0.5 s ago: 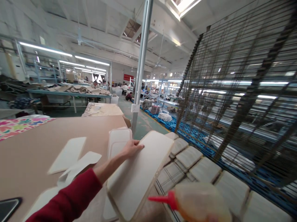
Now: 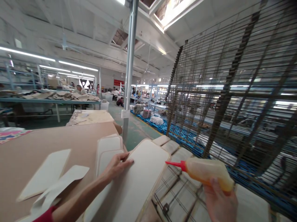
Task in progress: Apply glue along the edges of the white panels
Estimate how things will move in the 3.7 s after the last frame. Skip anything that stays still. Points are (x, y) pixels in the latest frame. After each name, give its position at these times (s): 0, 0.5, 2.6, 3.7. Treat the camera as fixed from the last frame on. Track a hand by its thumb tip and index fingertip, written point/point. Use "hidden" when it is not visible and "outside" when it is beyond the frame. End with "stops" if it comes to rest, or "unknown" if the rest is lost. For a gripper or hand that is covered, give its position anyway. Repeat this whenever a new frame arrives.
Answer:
glue squeeze bottle with red nozzle: hidden (184, 176) (180, 178) (216, 183)
white rounded panel with beige edge: (132, 187) (132, 185) (134, 186) (140, 186)
left hand: (135, 161)/(136, 162) (136, 161)/(136, 161) (132, 169)/(140, 158) (126, 177)/(138, 168)

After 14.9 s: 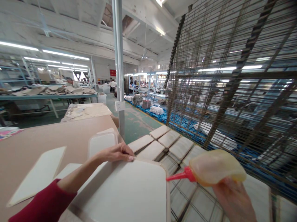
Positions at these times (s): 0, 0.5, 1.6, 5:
glue squeeze bottle with red nozzle: (215, 168) (211, 169) (209, 177) (186, 179)
white rounded panel with beige edge: (126, 192) (125, 190) (123, 186) (126, 184)
left hand: (135, 160)/(126, 168) (132, 157)/(126, 166) (130, 155)/(127, 162) (129, 151)/(129, 159)
right hand: (222, 174)/(218, 164) (217, 175)/(211, 170) (214, 181)/(211, 177) (187, 185)/(193, 179)

